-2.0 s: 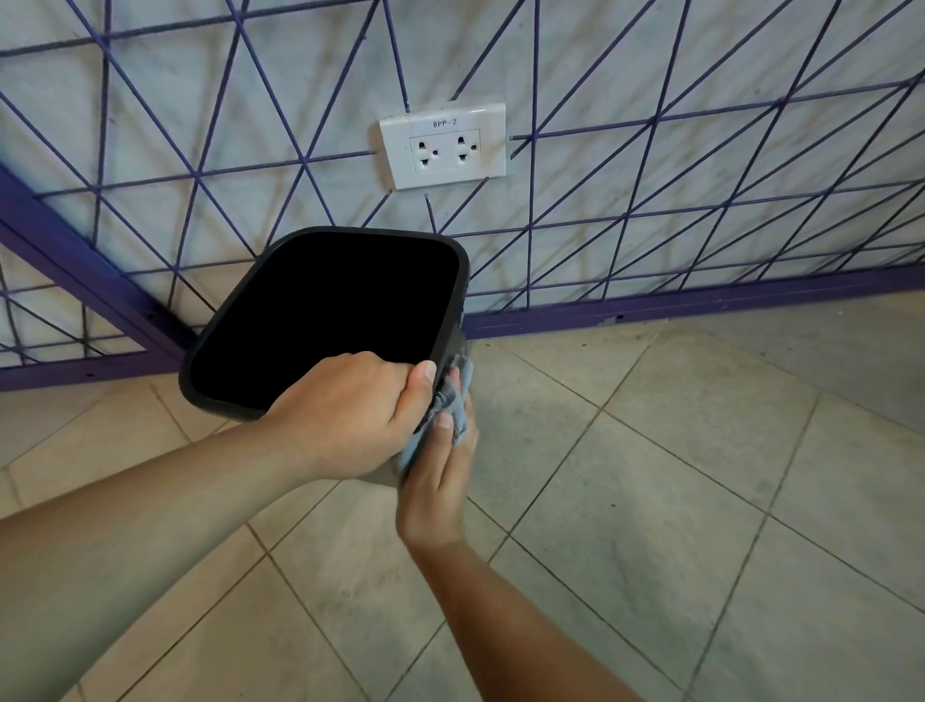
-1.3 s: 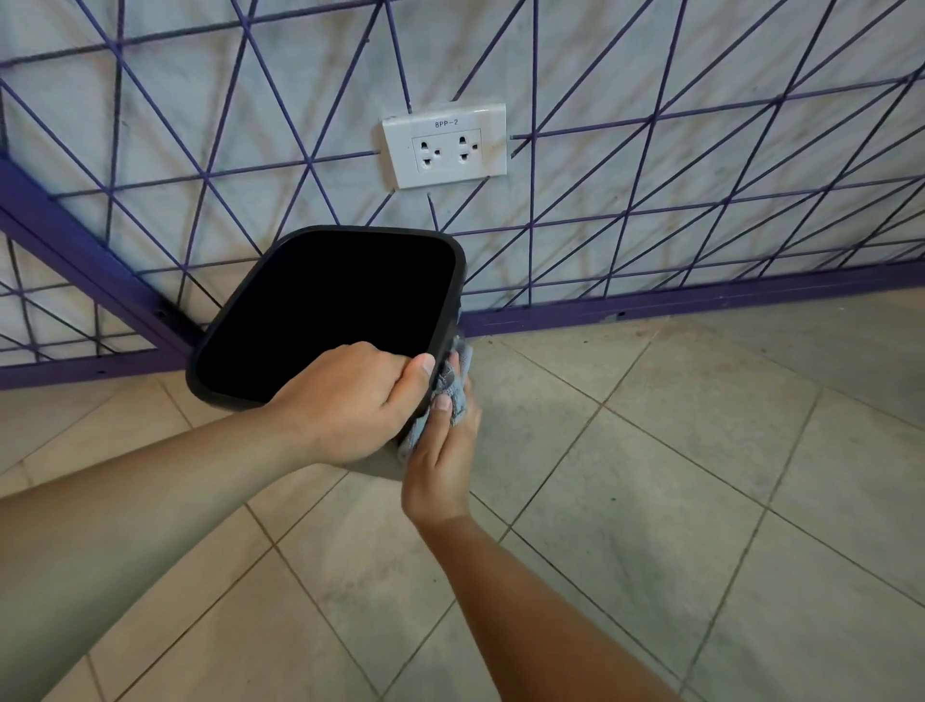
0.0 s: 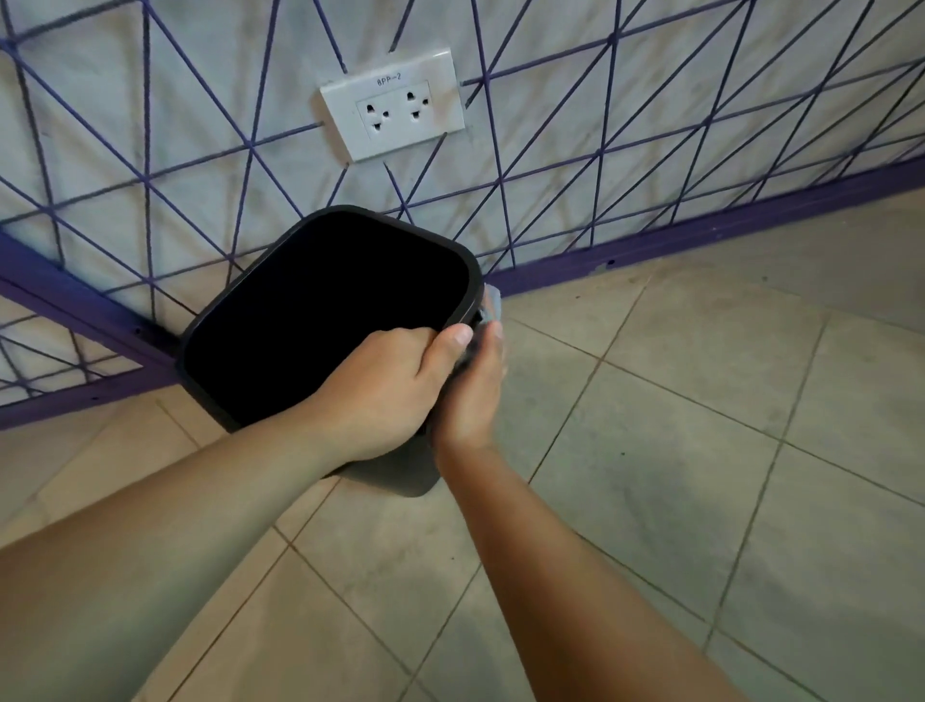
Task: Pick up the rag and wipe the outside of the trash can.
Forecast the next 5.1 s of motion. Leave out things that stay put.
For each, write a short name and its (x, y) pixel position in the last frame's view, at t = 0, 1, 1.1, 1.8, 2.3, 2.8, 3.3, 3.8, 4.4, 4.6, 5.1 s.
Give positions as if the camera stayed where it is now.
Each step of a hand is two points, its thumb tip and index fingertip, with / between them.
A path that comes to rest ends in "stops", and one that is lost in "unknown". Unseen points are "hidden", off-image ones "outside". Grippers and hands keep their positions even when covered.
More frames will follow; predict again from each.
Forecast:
black plastic trash can: (350, 330) (342, 321) (342, 321) (338, 322) (344, 317) (340, 317) (344, 313) (351, 311) (351, 313) (348, 309) (343, 317)
gray-blue rag: (491, 307) (482, 294) (471, 304) (484, 295) (484, 303) (479, 302) (477, 311) (488, 283) (492, 356) (491, 350) (485, 352)
left hand: (461, 318)/(464, 356) (450, 304)/(470, 338) (444, 302)/(459, 341) (446, 299)/(470, 317) (452, 301)/(473, 330) (448, 297)/(472, 323) (446, 295)/(467, 317) (459, 304)/(470, 336) (471, 330)/(451, 363) (471, 329)/(451, 362) (458, 339)/(444, 363)
right hand: (484, 317)/(462, 282) (479, 306)/(458, 269) (474, 292)/(433, 276) (476, 300)/(476, 271) (468, 316)/(474, 277) (452, 313)/(467, 275) (483, 306)/(484, 275) (480, 285)/(454, 256) (489, 345)/(475, 350) (490, 341)/(493, 337) (475, 339)/(455, 333)

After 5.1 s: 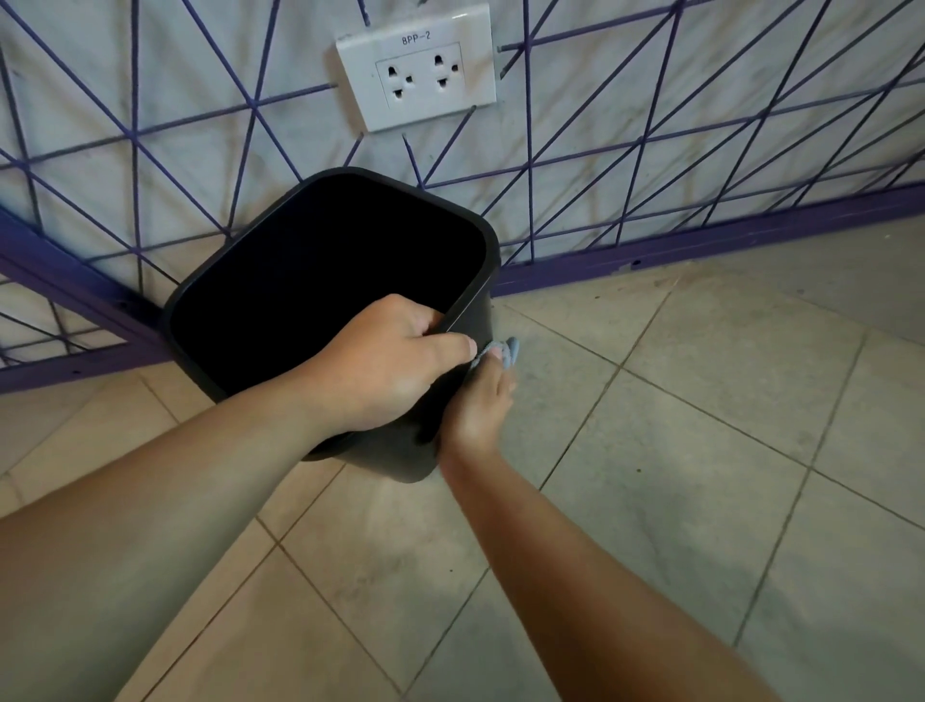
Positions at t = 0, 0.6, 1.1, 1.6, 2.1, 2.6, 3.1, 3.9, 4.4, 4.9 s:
gray-blue rag: (502, 352) (502, 349) (507, 342) (497, 350) (510, 328) (507, 338) (507, 327) (504, 317) (502, 310) hidden
left hand: (479, 341)/(459, 365) (485, 325)/(461, 359) (484, 335)/(471, 362) (486, 335)/(472, 364) (481, 334)/(488, 360) (484, 334)/(465, 385) (490, 327)/(479, 363) (496, 325)/(470, 362) (489, 320)/(489, 354) (493, 317)/(481, 360)
right hand: (493, 338)/(469, 328) (502, 335)/(485, 332) (493, 332)/(497, 330) (505, 343)/(487, 322) (502, 319)/(494, 314) (505, 337)/(499, 320) (493, 323)/(486, 315) (506, 334)/(488, 322) (500, 317)/(478, 286) (498, 343)/(482, 336)

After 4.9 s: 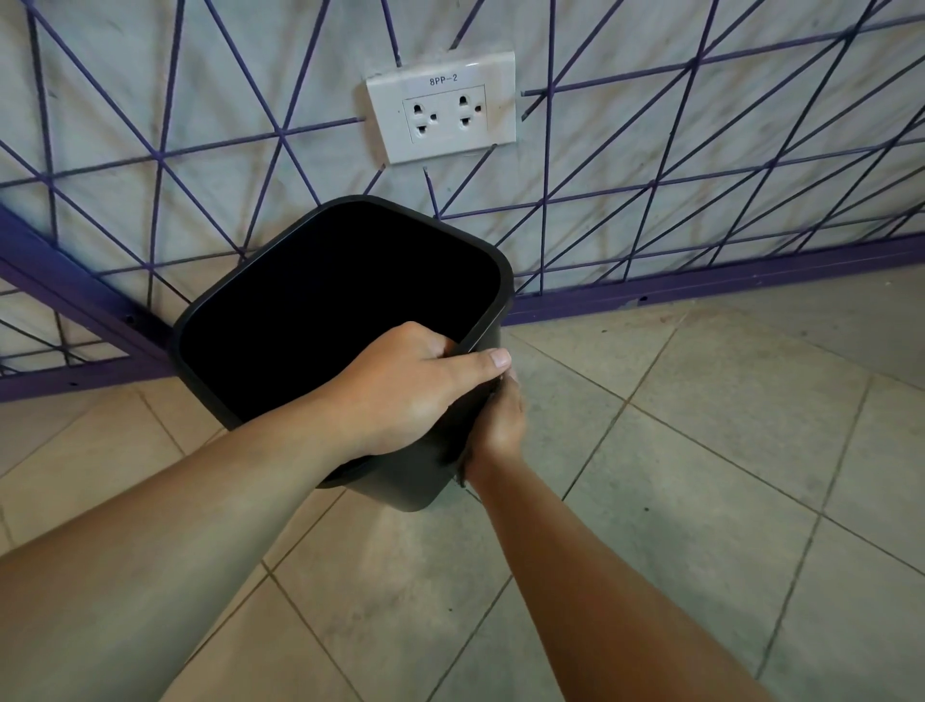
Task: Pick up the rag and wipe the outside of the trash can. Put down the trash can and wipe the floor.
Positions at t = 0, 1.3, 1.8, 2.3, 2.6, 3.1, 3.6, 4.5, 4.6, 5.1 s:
black plastic trash can: (358, 336) (356, 336) (382, 342) (417, 352) (436, 331) (421, 320) stops
gray-blue rag: hidden (501, 405) (535, 428) (549, 403) (589, 352) (771, 330) (788, 410) (729, 398) (722, 392) (657, 352)
left hand: (510, 352)/(495, 394) (506, 320)/(449, 381) (506, 253)/(489, 308) (365, 343)/(354, 290) (393, 306)/(350, 281) (854, 255)/(787, 289) (765, 349)/(786, 344) (695, 317)/(698, 344) (729, 326)/(670, 357) (613, 325)/(599, 324)
right hand: (507, 374)/(489, 366) (494, 396)/(491, 395) (566, 345)/(508, 383) (514, 325)/(523, 343) (547, 274)/(563, 298) (753, 242)/(731, 274) (745, 374)/(793, 339) (756, 358)/(728, 363) (737, 349)/(723, 355) (688, 332)/(689, 333)

